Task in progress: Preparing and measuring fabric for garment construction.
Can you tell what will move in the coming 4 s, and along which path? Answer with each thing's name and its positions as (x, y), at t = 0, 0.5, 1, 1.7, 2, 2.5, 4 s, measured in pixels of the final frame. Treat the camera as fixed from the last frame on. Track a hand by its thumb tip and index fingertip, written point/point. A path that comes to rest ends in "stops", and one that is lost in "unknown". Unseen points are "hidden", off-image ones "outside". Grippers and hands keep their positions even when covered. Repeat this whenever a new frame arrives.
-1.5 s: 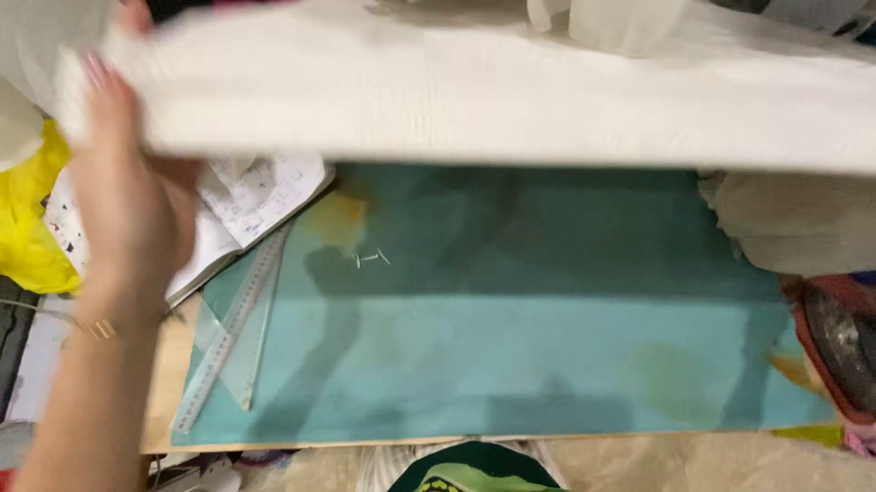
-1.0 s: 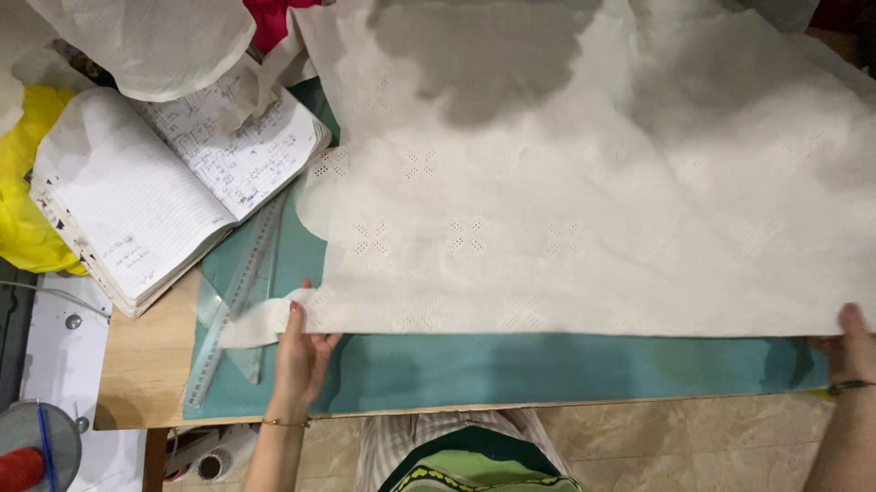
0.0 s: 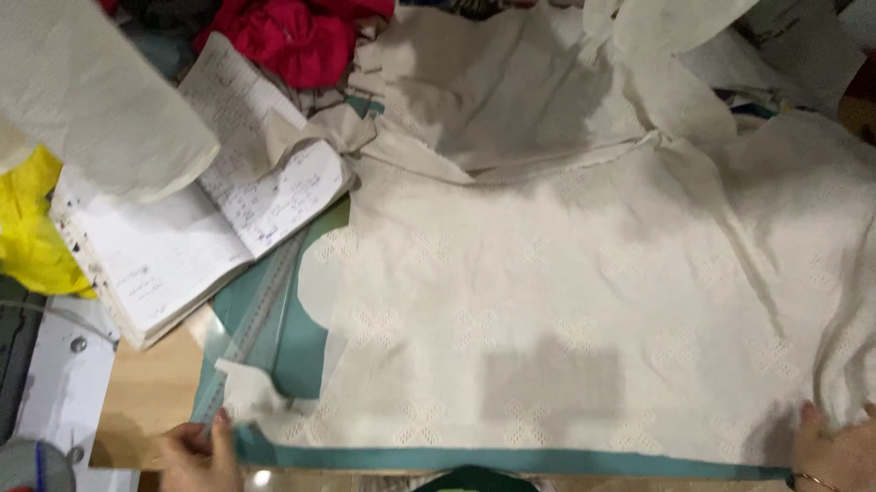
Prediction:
white eyelet-embroidered fabric: (582, 280) (573, 302) (570, 300) (570, 298) (571, 305) (569, 303) (576, 288)
left hand: (226, 416)/(205, 427) (379, 155)/(369, 140) (368, 93)/(361, 92) (430, 170)/(424, 150) (409, 161)/(401, 155) (450, 194)/(446, 172) (445, 176)/(431, 147)
right hand: (815, 395)/(847, 395) (630, 159)/(640, 137) (601, 149)/(611, 131) (559, 175)/(567, 156) (584, 167)/(593, 165) (580, 147)/(581, 135) (500, 125)/(491, 101)

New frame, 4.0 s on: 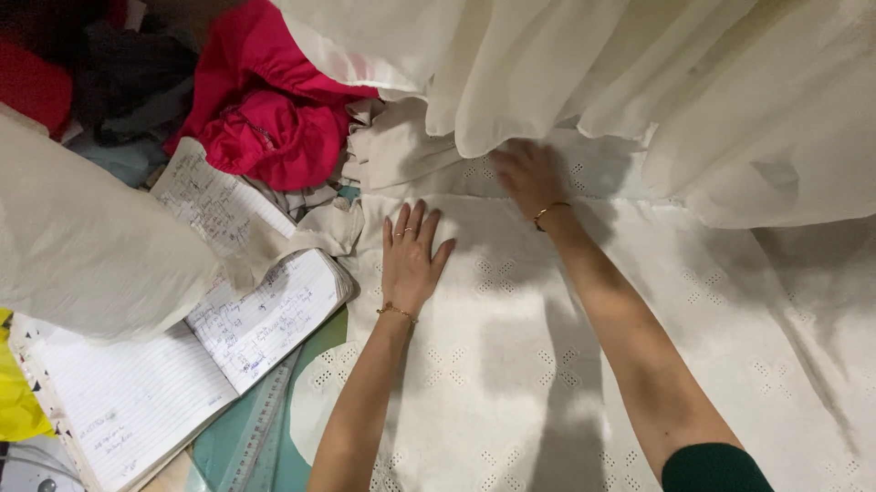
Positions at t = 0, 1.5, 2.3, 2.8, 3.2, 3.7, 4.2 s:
white eyelet-embroidered fabric: (602, 348) (604, 359) (632, 356) (602, 338) (597, 348) (608, 356) (609, 353)
left hand: (453, 240)/(435, 211) outside outside outside outside outside outside
right hand: (503, 177)/(492, 154) (716, 472)/(733, 432) (804, 486)/(825, 454) outside outside outside outside

